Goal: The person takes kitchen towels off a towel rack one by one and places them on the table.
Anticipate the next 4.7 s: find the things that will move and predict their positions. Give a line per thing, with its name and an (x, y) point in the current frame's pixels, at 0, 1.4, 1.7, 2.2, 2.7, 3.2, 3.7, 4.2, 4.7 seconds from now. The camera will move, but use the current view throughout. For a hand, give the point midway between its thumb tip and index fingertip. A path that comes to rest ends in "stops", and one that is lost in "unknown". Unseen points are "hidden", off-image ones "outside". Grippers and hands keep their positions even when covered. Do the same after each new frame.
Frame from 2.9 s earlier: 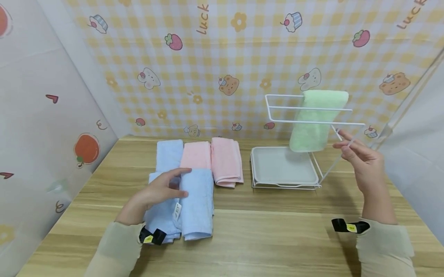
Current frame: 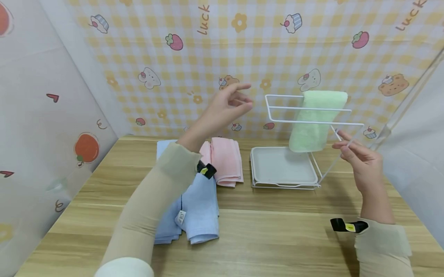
light green towel: (316, 121) (316, 121) (316, 120) (317, 122) (312, 120) (310, 119) (313, 118) (320, 114) (328, 102)
left hand: (250, 95) (312, 92) (315, 91) (315, 99) (308, 97) (311, 96) (315, 92) (323, 89) (327, 80)

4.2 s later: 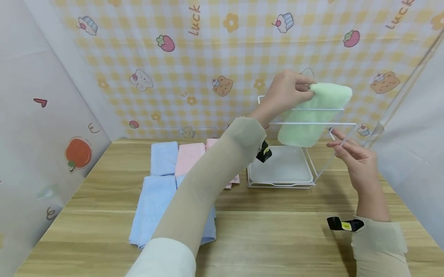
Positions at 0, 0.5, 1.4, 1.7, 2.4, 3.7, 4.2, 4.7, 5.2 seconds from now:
light green towel: (314, 114) (320, 102) (324, 88) (310, 85) (285, 82) (230, 134) (232, 159) (233, 184) (235, 201)
left hand: (316, 88) (319, 79) (304, 76) (287, 75) (245, 74) (204, 114) (214, 137) (219, 155) (221, 170)

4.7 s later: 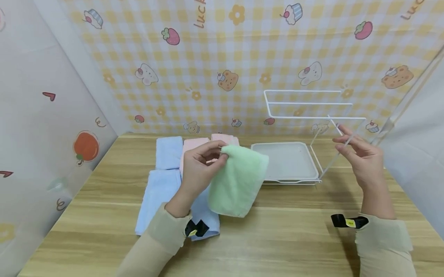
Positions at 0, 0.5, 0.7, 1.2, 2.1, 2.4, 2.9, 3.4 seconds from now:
light green towel: (237, 180) (240, 197) (243, 203) (237, 203) (233, 203) stops
left hand: (224, 151) (226, 165) (227, 171) (223, 171) (218, 176) (217, 179) (223, 189) (222, 193)

